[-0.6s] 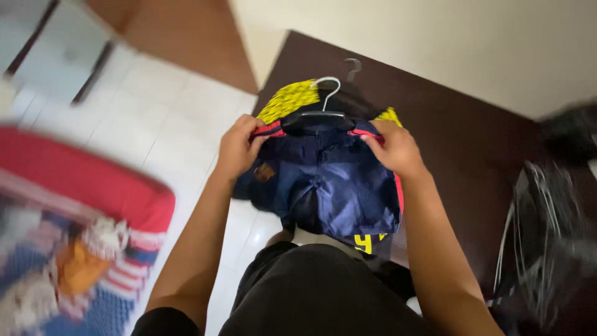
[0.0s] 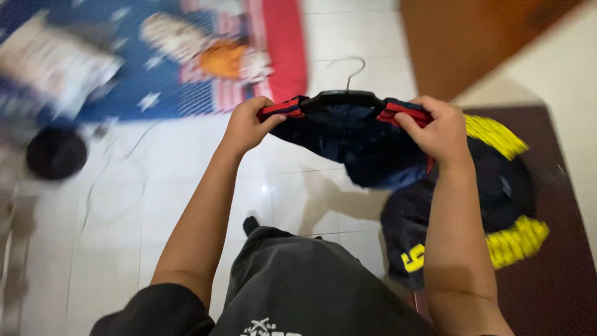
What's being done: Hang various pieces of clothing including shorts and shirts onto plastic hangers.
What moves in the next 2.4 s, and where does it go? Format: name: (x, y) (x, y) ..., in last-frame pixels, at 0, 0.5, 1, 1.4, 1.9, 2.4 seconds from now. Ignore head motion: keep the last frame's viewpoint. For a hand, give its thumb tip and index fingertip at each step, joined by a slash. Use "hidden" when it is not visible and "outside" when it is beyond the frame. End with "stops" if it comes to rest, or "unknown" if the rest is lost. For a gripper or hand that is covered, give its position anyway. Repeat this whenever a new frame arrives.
navy shorts with red stripes: (354, 138) (113, 221) outside outside outside outside
black plastic hanger with metal hook: (346, 96) (49, 189) outside outside outside outside
left hand: (281, 119)/(270, 114) (23, 256)/(25, 259) outside outside outside outside
right hand: (397, 116)/(405, 104) (109, 158)/(106, 148) outside outside outside outside

